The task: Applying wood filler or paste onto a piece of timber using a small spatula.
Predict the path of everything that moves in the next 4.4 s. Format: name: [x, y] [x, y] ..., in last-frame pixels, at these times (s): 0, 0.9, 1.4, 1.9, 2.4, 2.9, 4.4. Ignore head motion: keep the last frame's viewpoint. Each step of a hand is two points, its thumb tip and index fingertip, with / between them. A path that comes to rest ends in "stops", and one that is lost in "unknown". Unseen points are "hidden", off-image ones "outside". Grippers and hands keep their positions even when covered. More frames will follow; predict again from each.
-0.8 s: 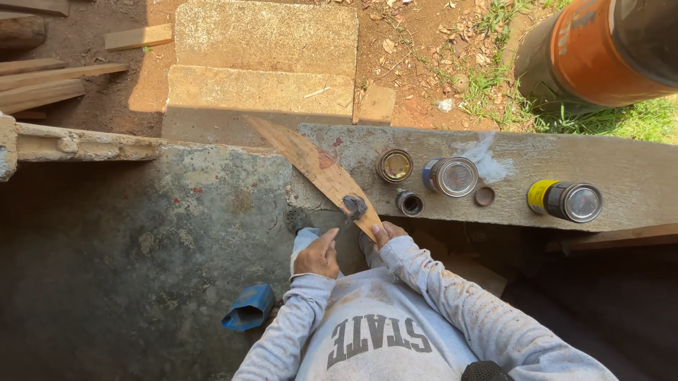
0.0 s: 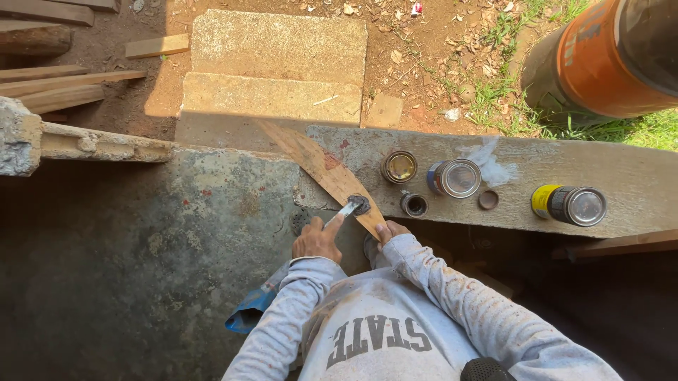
narrow metal spatula: [331, 225] [332, 225] [318, 221] [328, 227] [305, 229] [342, 234] [322, 242]
left hand: [328, 244]/[340, 219] [328, 236]/[343, 218] [316, 236]/[332, 220] [323, 243]/[340, 224] [330, 224]/[341, 208] [338, 240]/[341, 224] [322, 243]/[313, 250]

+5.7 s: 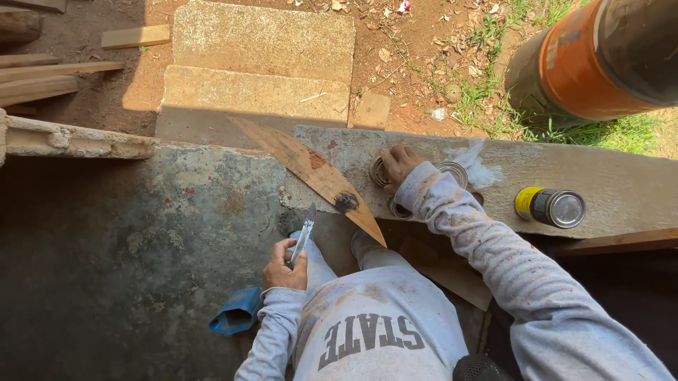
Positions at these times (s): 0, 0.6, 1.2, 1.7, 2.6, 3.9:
narrow metal spatula: [302, 239] [323, 216] [345, 188] [360, 169] [335, 150] [319, 226]
gold tin lid: [383, 170] [399, 184] hidden hidden hidden hidden
left hand: [303, 252]/[293, 242] [320, 230]/[316, 215] [399, 177]/[385, 165] [395, 178]/[388, 172] [385, 176]/[377, 164] [304, 244]/[304, 237]
right hand: [390, 189]/[385, 153] [399, 200]/[403, 170] [405, 221]/[415, 178] [415, 225]/[416, 196] [414, 233]/[417, 178] [376, 191]/[377, 146]

